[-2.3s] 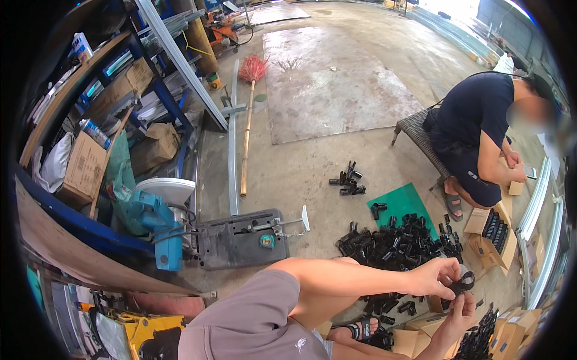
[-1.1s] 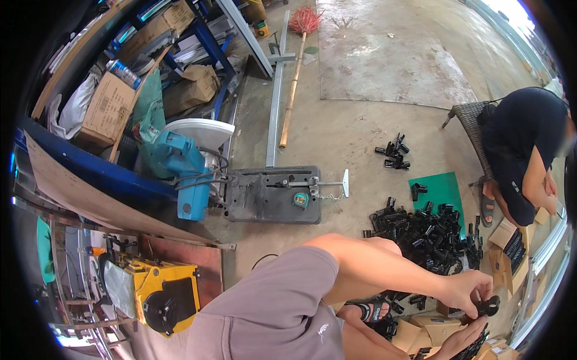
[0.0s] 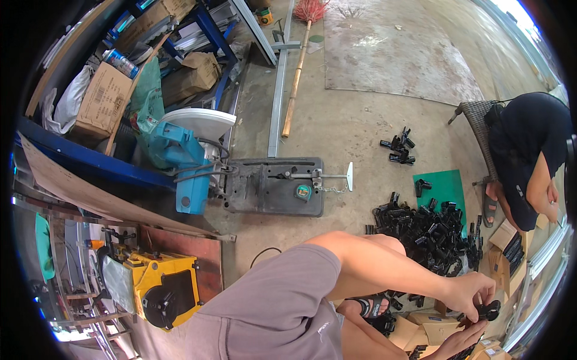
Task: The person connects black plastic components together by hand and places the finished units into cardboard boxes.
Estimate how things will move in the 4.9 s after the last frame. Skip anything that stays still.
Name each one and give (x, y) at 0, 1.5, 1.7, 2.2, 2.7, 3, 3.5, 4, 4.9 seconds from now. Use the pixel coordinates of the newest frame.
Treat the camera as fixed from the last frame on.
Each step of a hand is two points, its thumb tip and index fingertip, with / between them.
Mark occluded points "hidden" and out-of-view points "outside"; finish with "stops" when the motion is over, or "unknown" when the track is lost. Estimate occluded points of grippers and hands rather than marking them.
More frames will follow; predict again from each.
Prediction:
black plastic pipe connector: (487, 311) (472, 320) (452, 332) (400, 350) hidden hidden hidden hidden hidden
black plastic pipe connector: hidden hidden hidden (404, 353) (404, 353) (404, 353) (410, 353) (427, 349) (481, 304)
left hand: (472, 320)/(483, 301) (455, 330)/(470, 314) (440, 335)/(458, 325) (400, 323)/(423, 317) (401, 313)/(423, 311) (403, 312)/(423, 308) (400, 313)/(419, 309) (422, 311)/(446, 317) (466, 293)/(474, 285)
right hand: (479, 322)/(484, 315) (485, 326)/(484, 309) (464, 328)/(461, 320) (404, 344)/(404, 350) (408, 356)/(403, 359) (401, 346)/(398, 356) (402, 353)/(405, 354) (425, 343)/(423, 341) (484, 303)/(488, 300)

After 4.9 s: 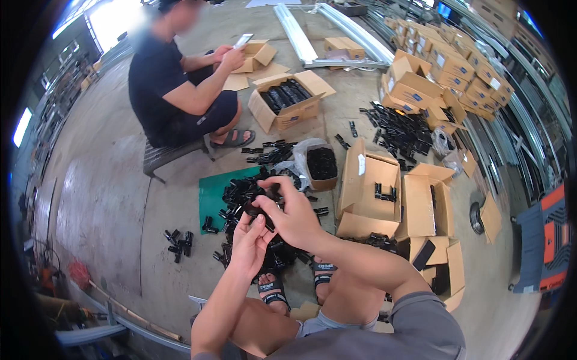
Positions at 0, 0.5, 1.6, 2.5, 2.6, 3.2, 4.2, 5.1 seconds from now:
black plastic pipe connector: (262, 205) (259, 203) (266, 235) (274, 232) (274, 232) (271, 225) (259, 224) (260, 221)
left hand: (263, 216)/(261, 200) (266, 218)/(251, 192) (268, 241)/(255, 211) (283, 244)/(276, 214) (285, 245)/(278, 214) (279, 242)/(275, 211) (265, 237)/(262, 215) (268, 234)/(255, 199)
right hand: (262, 199)/(266, 186) (274, 215)/(276, 199) (262, 223)/(265, 211) (274, 223)/(272, 213) (275, 222)/(273, 214) (274, 213)/(274, 213) (336, 172)/(336, 173) (277, 217)/(272, 214)

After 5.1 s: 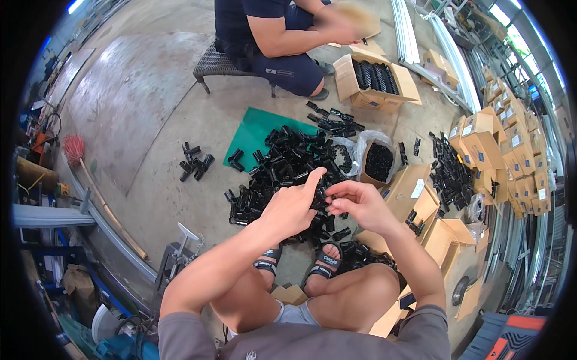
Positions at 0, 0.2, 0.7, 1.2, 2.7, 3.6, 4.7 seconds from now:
black plastic pipe connector: (319, 198) (320, 207) (324, 195) (313, 194) (290, 201) (288, 192) (328, 188)
left hand: (311, 212)/(320, 169) (314, 214)/(323, 172) (318, 209)/(322, 171) (312, 212)/(308, 184) (295, 211)/(305, 184) (286, 207)/(277, 195) (323, 213)/(308, 194)
right hand: (334, 201)/(328, 194) (324, 208)/(320, 198) (323, 211)/(318, 205) (314, 209)/(319, 204) (348, 161)/(348, 159) (337, 161)/(336, 160) (343, 207)/(345, 190)

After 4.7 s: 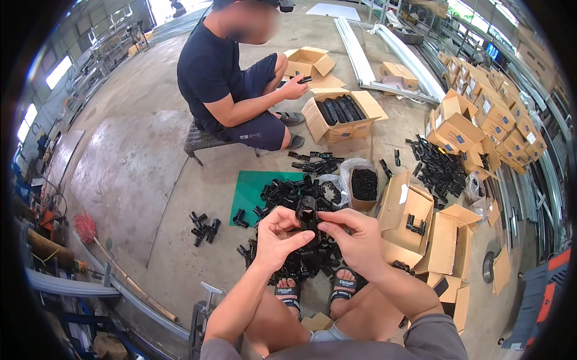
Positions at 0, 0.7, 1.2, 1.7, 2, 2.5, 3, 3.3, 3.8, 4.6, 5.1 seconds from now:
black plastic pipe connector: (307, 214) (313, 222) (320, 223) (314, 222) (316, 225) (315, 225) (318, 226) (289, 237) (319, 230) hidden hidden
left hand: (310, 234)/(295, 224) (317, 240)/(302, 229) (320, 243)/(306, 232) (315, 241)/(301, 230) (317, 244)/(303, 232) (316, 244)/(302, 233) (318, 246)/(305, 235) (279, 252)/(295, 222) (318, 249)/(313, 237) (306, 254)/(309, 240) (312, 252)/(313, 238)
right hand: (323, 225)/(320, 212) (329, 228)/(329, 224) (331, 237)/(335, 233) (329, 236)/(332, 229) (331, 236)/(332, 230) (331, 237)/(335, 230) (333, 232)/(336, 234) (349, 219)/(346, 235) (318, 230)/(317, 215) (414, 236)/(415, 233) (413, 233)/(416, 231)

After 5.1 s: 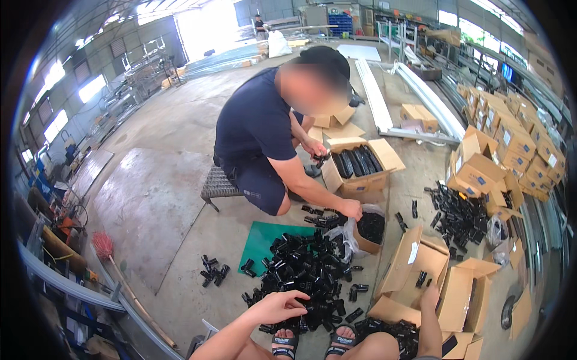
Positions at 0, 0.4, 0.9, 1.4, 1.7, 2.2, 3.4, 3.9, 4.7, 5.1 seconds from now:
black plastic pipe connector: (429, 283) (380, 307) (308, 321) (314, 325) (319, 320) (312, 292) (307, 308) (307, 304) (308, 296) (309, 294)
left hand: (305, 311)/(309, 297) (335, 316)/(349, 290) (310, 321)/(319, 306) (318, 320)/(326, 319) (319, 316)/(332, 314) (323, 302)/(322, 283) (322, 321)/(322, 287) (320, 321)/(322, 285) (321, 315)/(320, 283) (324, 314)/(321, 282)
right hand: (428, 287)/(432, 284) (386, 303)/(388, 302) (321, 312)/(315, 308) (331, 321)/(329, 313) (339, 299)/(340, 293) (330, 286)/(334, 274) (327, 300)/(327, 287) (327, 295)/(326, 284) (323, 291)/(322, 282) (323, 290)/(322, 280)

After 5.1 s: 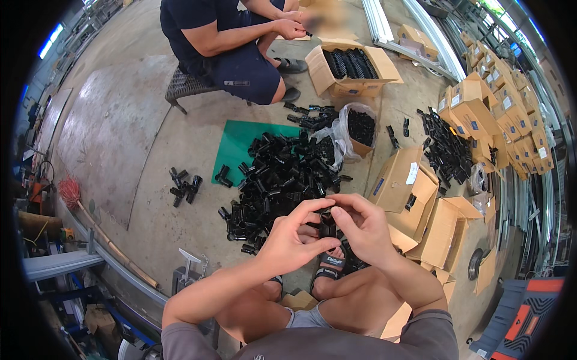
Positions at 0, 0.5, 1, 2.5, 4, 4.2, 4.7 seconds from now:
black plastic pipe connector: (326, 221) (323, 218) (321, 211) (329, 218) (204, 246) (216, 207) (237, 229)
left hand: (335, 243)/(329, 201) (331, 234)/(325, 196) (330, 235)/(322, 192) (335, 246)/(333, 197) (219, 270)/(182, 215) (227, 216)/(207, 189) (244, 235)/(231, 221)
right hand: (334, 212)/(330, 198) (328, 206)/(324, 195) (330, 200)/(326, 191) (340, 211)/(339, 195) (348, 175)/(345, 172) (344, 166)/(347, 163) (371, 145)/(377, 143)

